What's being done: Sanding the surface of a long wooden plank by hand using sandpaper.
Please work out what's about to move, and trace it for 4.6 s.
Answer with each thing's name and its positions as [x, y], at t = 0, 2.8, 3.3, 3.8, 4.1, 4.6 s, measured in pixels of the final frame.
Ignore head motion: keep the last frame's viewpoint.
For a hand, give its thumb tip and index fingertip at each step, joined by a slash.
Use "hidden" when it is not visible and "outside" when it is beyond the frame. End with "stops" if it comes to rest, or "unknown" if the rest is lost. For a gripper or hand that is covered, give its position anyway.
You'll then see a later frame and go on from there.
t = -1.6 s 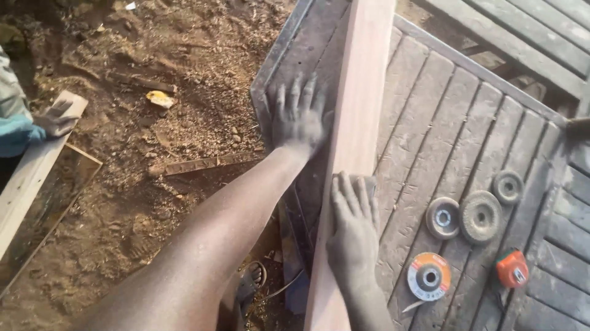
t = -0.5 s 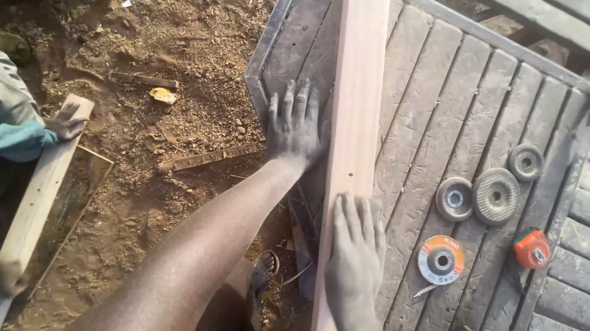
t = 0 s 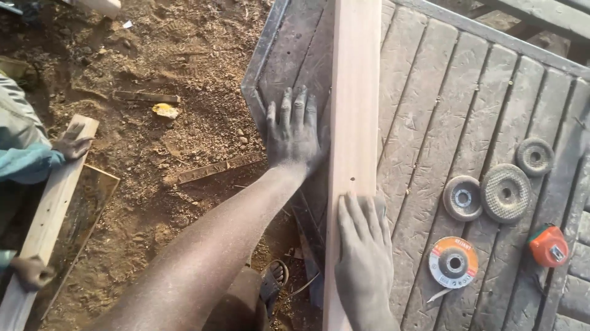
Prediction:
dark sandpaper sheet: [363, 206] [353, 135] [353, 132] [355, 118] [361, 122] outside
left hand: [324, 124]/[312, 94] [325, 114]/[316, 93] [316, 106]/[316, 92] [315, 109]/[315, 88] [327, 114]/[317, 87] [318, 78]/[319, 67]

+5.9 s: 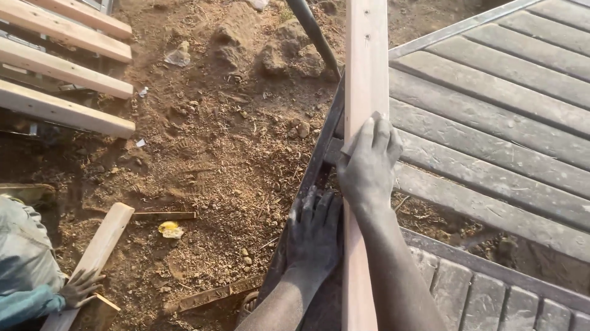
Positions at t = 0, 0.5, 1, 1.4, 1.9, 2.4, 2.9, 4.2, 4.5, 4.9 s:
dark sandpaper sheet: [371, 134] [379, 199] outside [373, 316] [372, 321] [380, 279] [383, 283] [364, 266] [375, 181] [386, 191]
left hand: [331, 228]/[339, 198] [330, 217]/[339, 200] [331, 282]/[343, 260] [332, 282]/[343, 257] [331, 277]/[344, 256] [343, 283]/[350, 262] [332, 278]/[346, 256] [331, 288]/[337, 266] [331, 285]/[338, 262] [328, 279]/[335, 259]
right hand: [347, 156]/[371, 121] [355, 214]/[369, 192] outside outside/[345, 320] outside/[350, 314] [348, 317]/[355, 287] [365, 327]/[357, 290] [338, 293]/[333, 270] [350, 215]/[348, 192] [359, 217]/[354, 197]

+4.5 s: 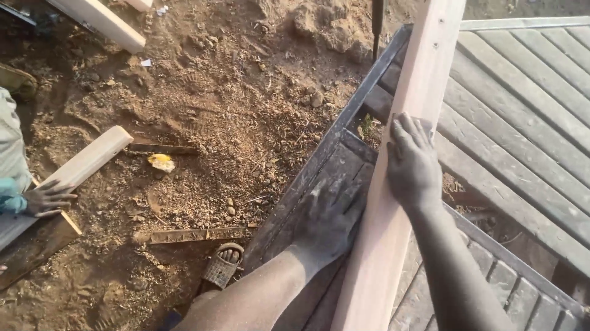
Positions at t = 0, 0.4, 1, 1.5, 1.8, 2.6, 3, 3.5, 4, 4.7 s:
dark sandpaper sheet: [413, 131] [420, 141] [404, 172] [411, 153] [375, 316] outside [407, 278] [430, 145] outside outside
right hand: [387, 153]/[392, 128] [396, 155]/[399, 133] [388, 184]/[388, 154] [378, 170]/[391, 142] outside/[356, 308] outside/[390, 316] [392, 303]/[399, 269] [426, 164]/[425, 139] outside outside

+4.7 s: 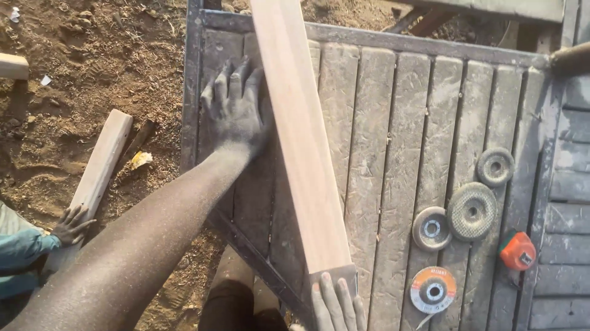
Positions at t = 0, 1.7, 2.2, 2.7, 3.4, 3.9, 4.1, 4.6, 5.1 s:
dark sandpaper sheet: [334, 282] hidden hidden [327, 191] [299, 97] [310, 114] outside outside outside
long pale wooden plank: [297, 110] hidden hidden [304, 126] stops
left hand: [258, 96]/[260, 64] [254, 91]/[260, 65] [239, 73]/[245, 69] [239, 49]/[239, 27] [230, 45]/[233, 31] [238, 58]/[237, 38] [235, 55]/[238, 35] [237, 52]/[239, 33] [225, 46]/[229, 29]

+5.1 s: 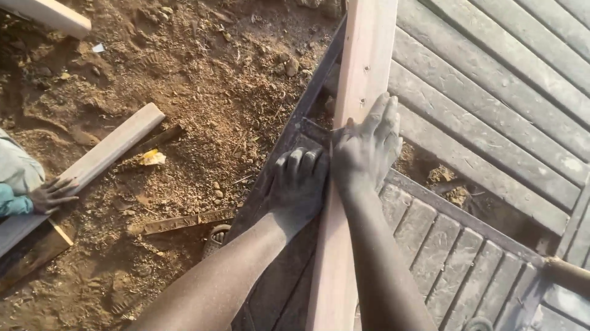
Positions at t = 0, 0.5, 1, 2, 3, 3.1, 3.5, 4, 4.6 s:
dark sandpaper sheet: [350, 138] [364, 90] [370, 123] [369, 157] [387, 36] [373, 95] outside [385, 61] outside
long pale wooden plank: [336, 253] [336, 253] [336, 253] [336, 253] [336, 253] [336, 253] [336, 253] [354, 182] [361, 153]
left hand: [319, 173]/[327, 159] [304, 136]/[316, 114] [306, 133]/[320, 111] [329, 63]/[334, 36] [348, 51]/[326, 73] [345, 54]/[323, 74] [348, 53]/[325, 72] [364, 53]/[330, 48] [362, 43]/[328, 47]
right hand: [354, 138]/[389, 113] [366, 71]/[403, 45] [385, 99]/[408, 78] [378, 136]/[409, 124] [398, 12]/[418, 3] [386, 72]/[402, 66] outside [390, 31]/[420, 39] outside

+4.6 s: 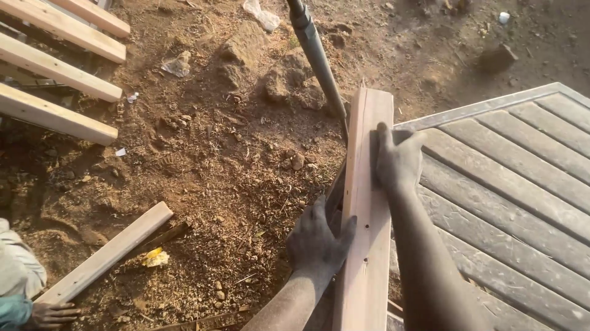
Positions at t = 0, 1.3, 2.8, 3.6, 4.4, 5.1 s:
dark sandpaper sheet: [383, 150] [385, 139] [384, 145] [373, 264] [384, 212] [384, 191]
long pale wooden plank: [362, 290] [368, 269] [365, 260] outside outside outside
right hand: [386, 127]/[405, 144] [392, 118]/[399, 125] [394, 116]/[396, 133] [381, 236]/[387, 244] [388, 195]/[397, 210] [394, 177]/[402, 190]

